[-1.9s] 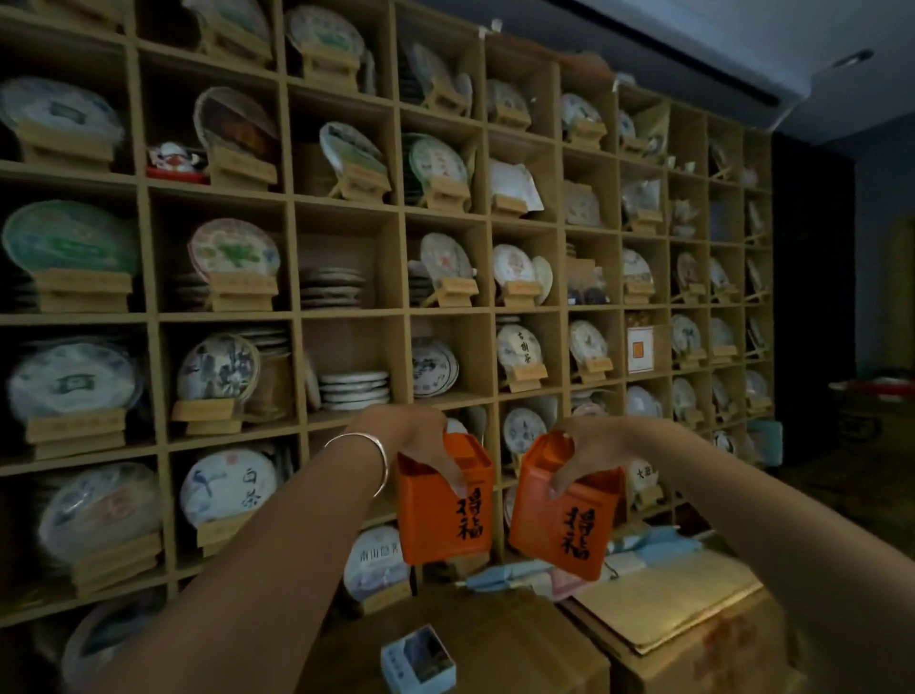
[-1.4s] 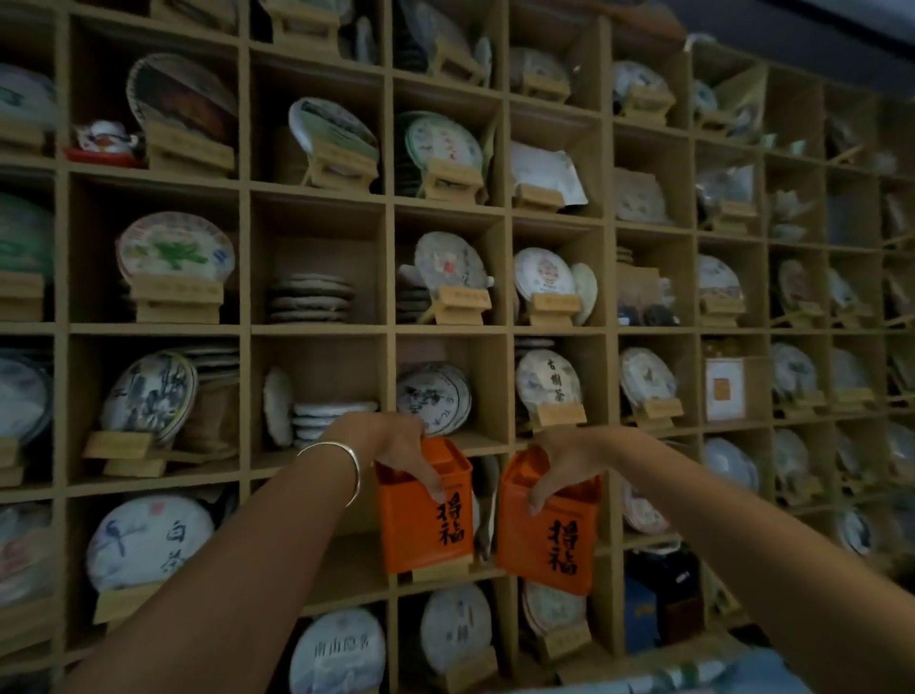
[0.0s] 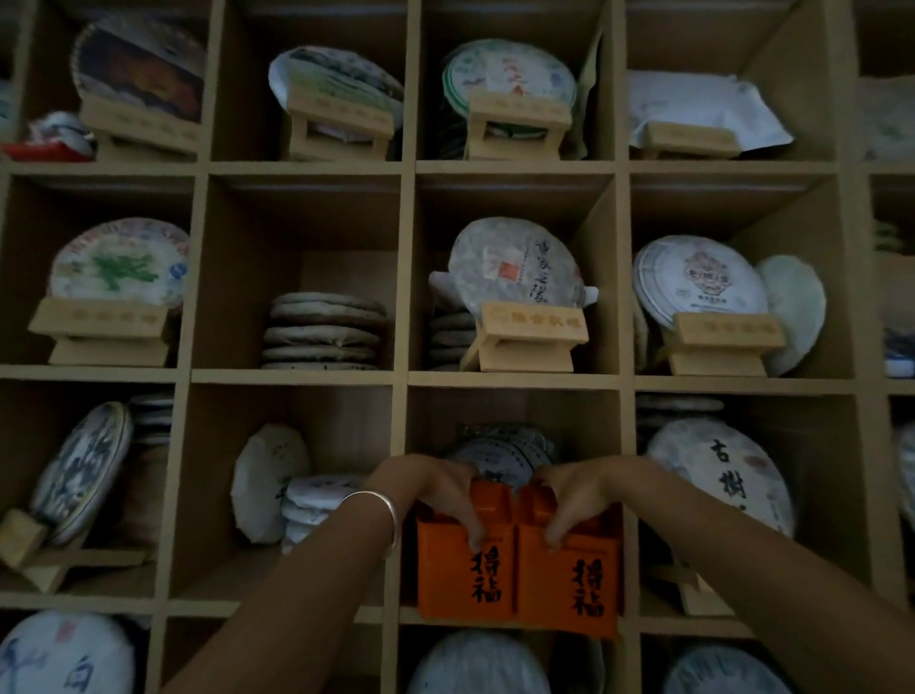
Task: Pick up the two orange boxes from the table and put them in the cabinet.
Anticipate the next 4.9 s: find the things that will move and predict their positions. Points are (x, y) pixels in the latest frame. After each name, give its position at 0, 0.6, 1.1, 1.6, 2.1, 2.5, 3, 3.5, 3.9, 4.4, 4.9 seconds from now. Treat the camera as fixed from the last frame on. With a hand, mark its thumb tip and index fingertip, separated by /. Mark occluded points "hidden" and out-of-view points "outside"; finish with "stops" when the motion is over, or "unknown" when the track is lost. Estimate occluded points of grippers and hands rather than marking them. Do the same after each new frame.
left hand: (478, 554)/(485, 496) (488, 542)/(496, 508) (484, 556)/(501, 487) (478, 541)/(500, 488) (482, 541)/(499, 487) (481, 546)/(497, 487) (445, 535)/(464, 483) (445, 535)/(466, 486) (477, 528)/(483, 470) (633, 585)/(646, 529) unknown
right hand: (548, 549)/(530, 510) (540, 546)/(525, 500) (546, 556)/(527, 495) (572, 546)/(532, 487) (569, 547)/(532, 488) (569, 545)/(532, 486) (579, 542)/(555, 502) (577, 542)/(552, 499) (571, 537)/(555, 478) (789, 632)/(776, 554) unknown

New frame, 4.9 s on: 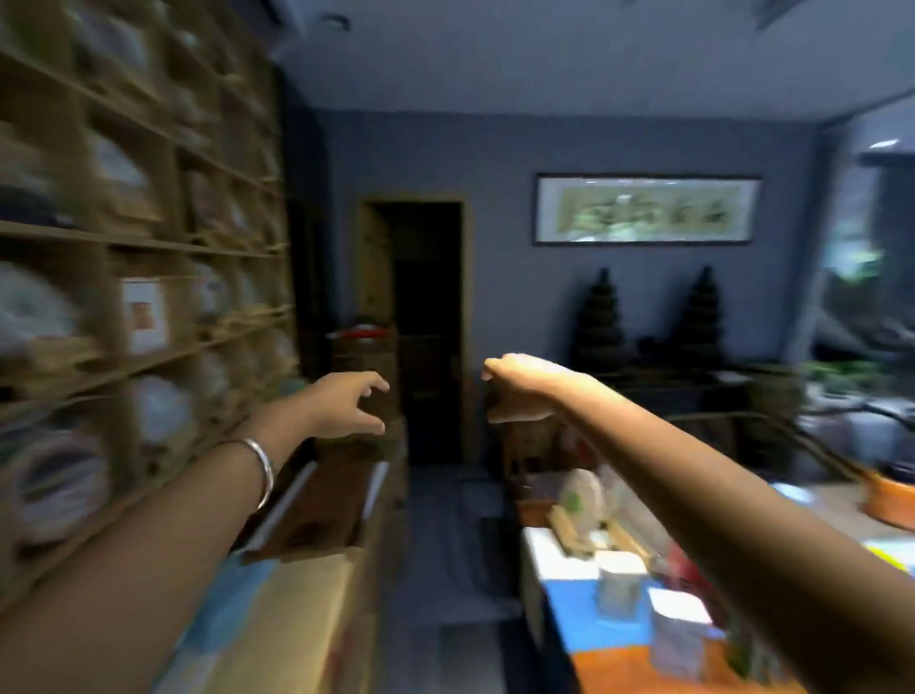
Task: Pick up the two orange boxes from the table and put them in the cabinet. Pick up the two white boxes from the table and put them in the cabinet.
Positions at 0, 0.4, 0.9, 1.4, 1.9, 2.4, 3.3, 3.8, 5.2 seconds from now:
white tin box with yellow label: (619, 584) (619, 584) (619, 584) (619, 584) (629, 583) (599, 579) outside hidden hidden
white tin box with black calligraphy: (678, 631) (678, 631) (678, 631) (678, 631) (675, 628) (658, 591) (431, 630) hidden hidden
left hand: (385, 431)/(387, 390) (663, 476)/(662, 437) (698, 516)/(690, 483) (627, 556)/(622, 526) (625, 590)/(617, 558) (601, 576)/(595, 553) outside/(351, 679) unknown
right hand: (488, 410)/(487, 377) (811, 483)/(810, 444) (803, 516)/(797, 486) (695, 589)/(690, 564) (686, 634)/(684, 604) (668, 588)/(663, 565) (453, 613)/(396, 571) unknown

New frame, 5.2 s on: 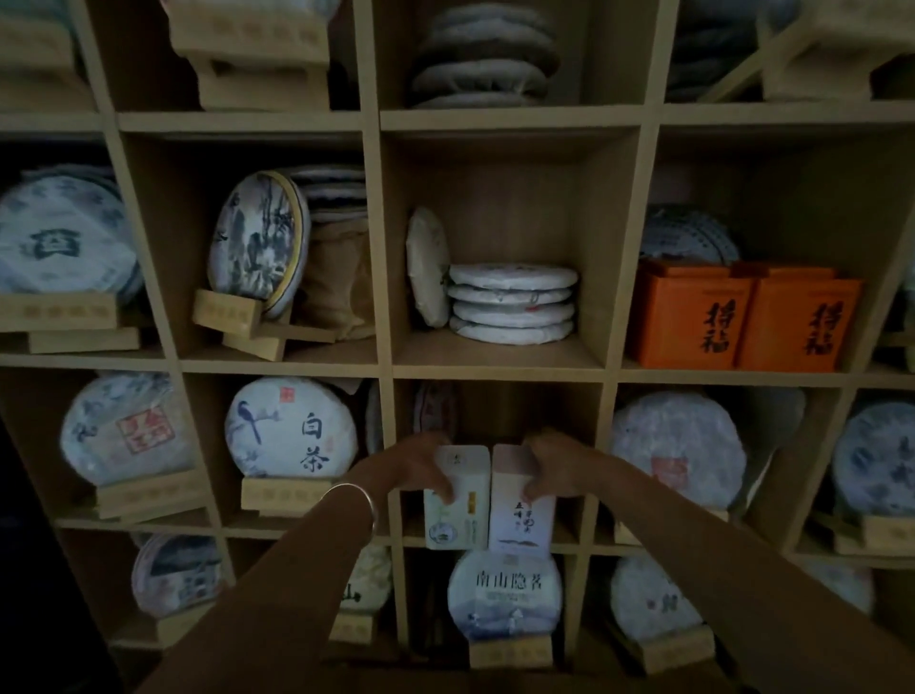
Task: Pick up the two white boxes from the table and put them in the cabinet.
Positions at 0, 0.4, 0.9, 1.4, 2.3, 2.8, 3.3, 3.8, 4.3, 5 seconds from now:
white tin box with yellow label: (457, 498) (457, 488) (456, 488) (456, 486) (457, 486) (457, 487) (458, 488) (457, 487) (456, 488) (433, 470)
white tin box with black calligraphy: (522, 499) (518, 488) (516, 488) (516, 485) (517, 485) (518, 486) (519, 487) (518, 487) (518, 487) (503, 521)
left hand: (448, 501)/(451, 458) (451, 488)/(457, 451) (459, 488)/(452, 427) (465, 483)/(467, 432) (464, 485)/(468, 436) (468, 483)/(468, 433) (467, 483)/(468, 434) (467, 483)/(467, 435) (475, 472)/(468, 408) (617, 530)/(638, 465)
right hand: (522, 495)/(521, 457) (519, 480)/(520, 444) (510, 489)/(534, 411) (519, 482)/(537, 427) (524, 485)/(537, 429) (526, 485)/(540, 429) (528, 486)/(538, 430) (529, 485)/(538, 429) (520, 483)/(544, 416) (804, 622)/(836, 544)

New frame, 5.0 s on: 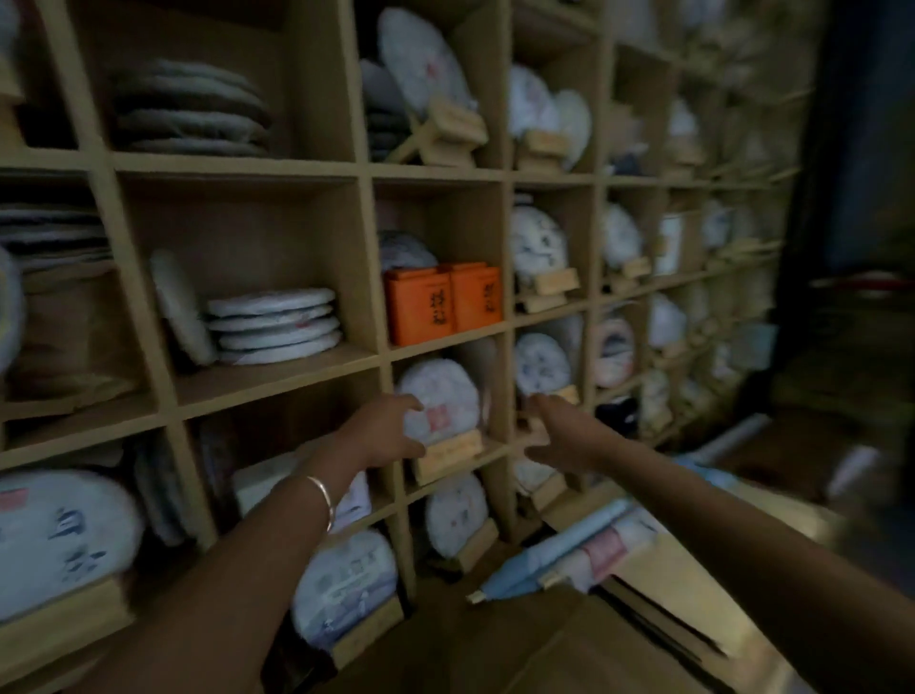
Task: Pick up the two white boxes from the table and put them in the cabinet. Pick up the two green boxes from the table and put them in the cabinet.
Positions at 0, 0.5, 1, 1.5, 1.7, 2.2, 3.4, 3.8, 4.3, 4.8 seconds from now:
green tin box with pink lid: hidden hidden hidden hidden hidden hidden hidden outside outside (806, 548)
green tin box with pink lid: hidden hidden hidden hidden hidden hidden hidden hidden outside (892, 517)
left hand: (425, 454)/(423, 409) outside unknown
right hand: (524, 446)/(525, 403) outside unknown

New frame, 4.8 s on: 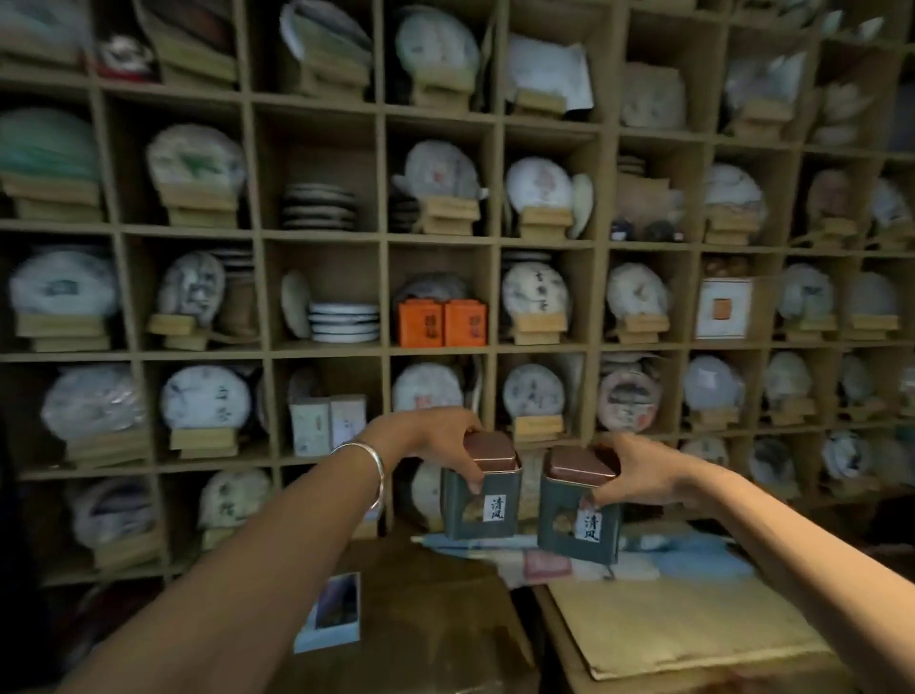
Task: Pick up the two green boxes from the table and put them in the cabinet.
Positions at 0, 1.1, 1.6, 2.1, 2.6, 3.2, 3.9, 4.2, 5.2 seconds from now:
green tin box with pink lid: (482, 488) (427, 279) (422, 276) (422, 280) (422, 280) (423, 280) (424, 280) (425, 279) (418, 276)
green tin box with pink lid: (579, 505) (467, 281) (461, 278) stops
left hand: (482, 490)/(485, 446) (431, 267)/(426, 252) (423, 260)/(421, 247) (424, 266)/(422, 254) (427, 269)/(422, 252) (424, 270)/(425, 254) (426, 269)/(426, 249) (424, 268)/(424, 248) (450, 317)/(445, 308)
right hand: (582, 507)/(582, 461) (465, 272)/(467, 251) (458, 269)/(463, 248) (454, 273)/(459, 256) (454, 272)/(457, 267) (455, 271)/(455, 254) (455, 271)/(456, 257) (457, 271)/(457, 253) (523, 319)/(532, 298)

